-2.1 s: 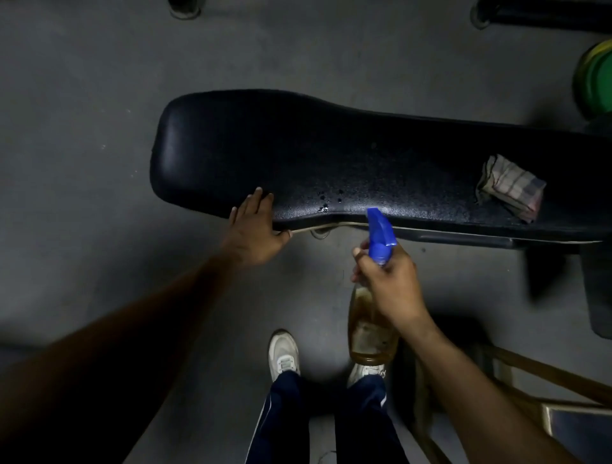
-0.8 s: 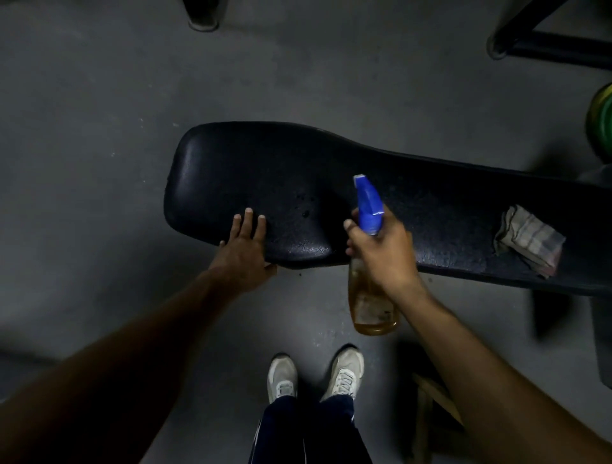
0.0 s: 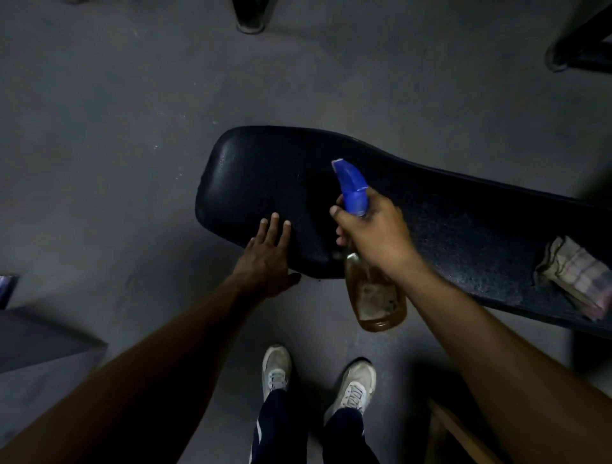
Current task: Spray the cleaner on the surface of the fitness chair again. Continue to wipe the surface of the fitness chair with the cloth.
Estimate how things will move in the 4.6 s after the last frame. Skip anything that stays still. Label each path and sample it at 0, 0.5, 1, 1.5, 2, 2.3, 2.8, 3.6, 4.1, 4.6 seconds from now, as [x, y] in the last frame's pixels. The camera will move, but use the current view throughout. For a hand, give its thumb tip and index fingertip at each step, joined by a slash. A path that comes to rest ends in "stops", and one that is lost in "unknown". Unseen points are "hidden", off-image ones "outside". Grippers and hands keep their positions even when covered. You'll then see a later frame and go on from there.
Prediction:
spray bottle with blue nozzle: [368, 251] [357, 238] [289, 239] [283, 295] [324, 324] [395, 303] [574, 222] outside [611, 202] [590, 214]
left hand: [301, 275]/[286, 219] [283, 255]/[268, 207] [241, 244]/[219, 198] [229, 245]/[203, 206] [252, 257]/[227, 215] [299, 268]/[279, 218] [388, 279]/[373, 223] [468, 275]/[463, 221] [471, 273]/[464, 219] [449, 272]/[445, 220]
right hand: [331, 207]/[337, 205] [327, 193]/[332, 190] [247, 201]/[250, 196] [244, 266]/[250, 259] [294, 292]/[300, 281] [367, 279]/[381, 262] [567, 195]/[599, 187] [605, 194]/outside [595, 231]/outside [575, 293]/[575, 260]

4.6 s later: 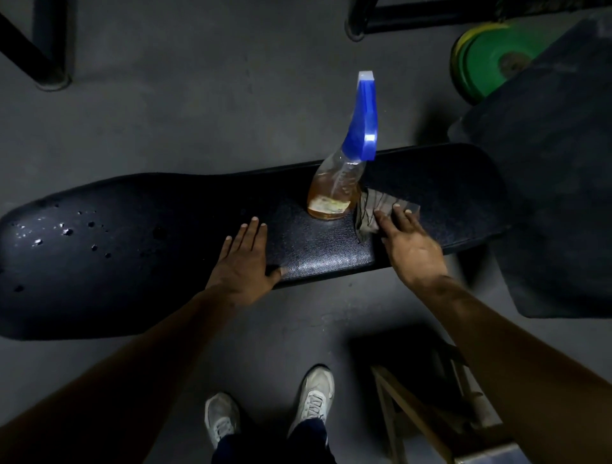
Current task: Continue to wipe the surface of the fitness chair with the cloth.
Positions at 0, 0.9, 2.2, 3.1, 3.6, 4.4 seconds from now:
checked cleaning cloth: [384, 212] [244, 260] [211, 224] [163, 203] [215, 193] [161, 198]
left hand: [282, 266]/[260, 220] [197, 295]/[165, 250] [112, 280]/[90, 243] [116, 280]/[94, 244] [114, 279]/[92, 243] [70, 281]/[43, 238]
right hand: [389, 235]/[380, 207] [256, 284]/[257, 254] [194, 238]/[210, 212] [145, 223]/[149, 194] [204, 208]/[211, 183] [144, 209]/[158, 185]

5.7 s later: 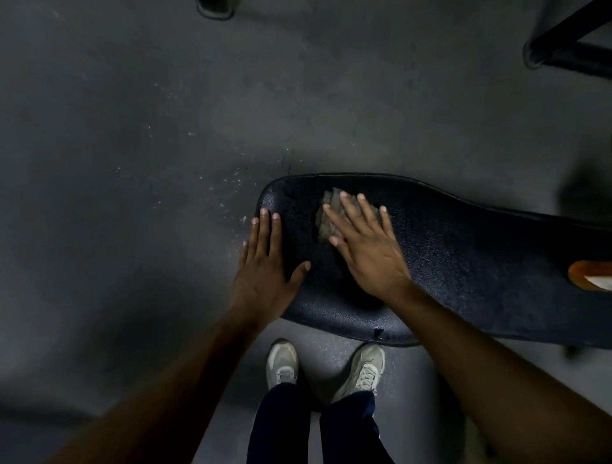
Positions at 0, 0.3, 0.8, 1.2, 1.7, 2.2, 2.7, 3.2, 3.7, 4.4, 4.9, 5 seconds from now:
checked cleaning cloth: [339, 214] [356, 194] [310, 231] [387, 257] [441, 307] [414, 307] [411, 297] [317, 307] [289, 273] [266, 255] [265, 220] [262, 245]
left hand: [306, 260]/[272, 215] [298, 268]/[262, 224] [297, 272]/[262, 226] [334, 281]/[310, 230] [342, 281]/[314, 236] [343, 279]/[313, 236] [347, 280]/[314, 236] [318, 267]/[315, 223] [286, 228]/[294, 194] [260, 189]/[267, 182] [255, 173]/[267, 181] [268, 185]/[272, 177]
right hand: [336, 236]/[332, 204] [344, 201]/[350, 175] [304, 258]/[298, 222] [372, 272]/[388, 245] [431, 324]/[441, 294] [397, 327]/[412, 295] [396, 310]/[415, 286] [301, 322]/[327, 297] [269, 287]/[290, 260] [256, 273]/[268, 238] [251, 238]/[260, 203] [252, 265]/[256, 229]

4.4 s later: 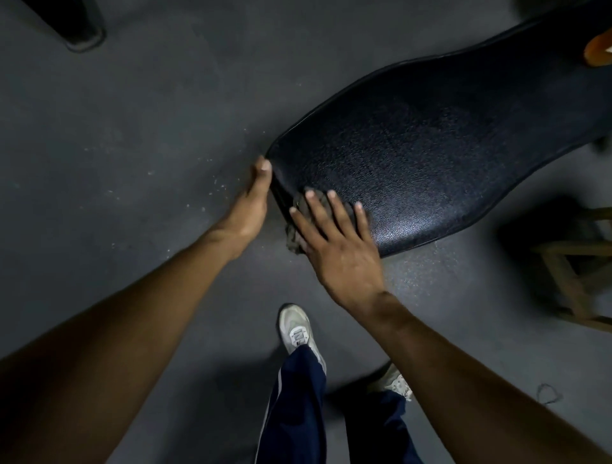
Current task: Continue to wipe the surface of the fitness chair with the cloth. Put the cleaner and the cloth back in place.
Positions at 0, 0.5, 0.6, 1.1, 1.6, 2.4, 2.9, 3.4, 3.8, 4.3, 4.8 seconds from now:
checked cleaning cloth: [308, 220] [286, 189] [299, 214] [397, 185] [422, 216] [524, 136] [499, 165] [447, 140] [490, 173] outside outside
left hand: [266, 161]/[263, 155] [252, 147]/[262, 153] [272, 150]/[266, 146] [343, 192]/[321, 155] [395, 209]/[373, 167] [449, 246]/[418, 180] [444, 249]/[418, 180] [458, 248]/[416, 181] [457, 246]/[418, 180] [576, 184]/[533, 134] outside
right hand: [309, 241]/[300, 204] [285, 213]/[271, 177] [301, 237]/[283, 202] [394, 200]/[407, 167] [423, 237]/[415, 202] [518, 147]/[514, 123] [503, 181]/[486, 152] [443, 168]/[433, 133] [507, 190]/[481, 166] outside outside

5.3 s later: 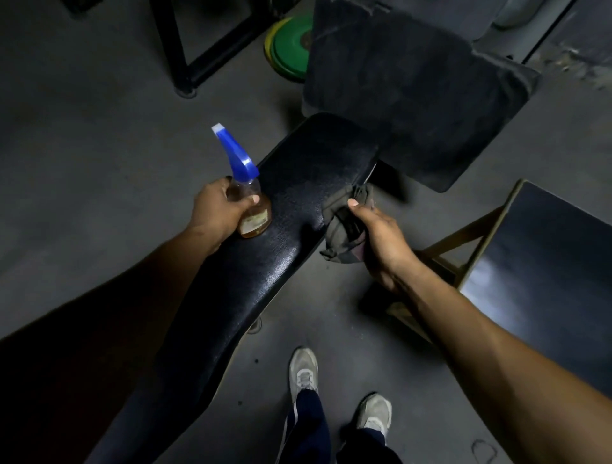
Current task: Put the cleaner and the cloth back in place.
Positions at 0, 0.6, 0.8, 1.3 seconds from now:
spray bottle with blue nozzle: [246, 187] [394, 194] [486, 198] [534, 228]
checked cleaning cloth: [346, 225] [502, 251] outside outside
left hand: [259, 201]/[249, 190] [448, 214]/[433, 204] [576, 225]/[554, 216] outside
right hand: [348, 205]/[339, 206] [507, 251]/[496, 238] outside/[600, 260] [577, 350]/[584, 319]

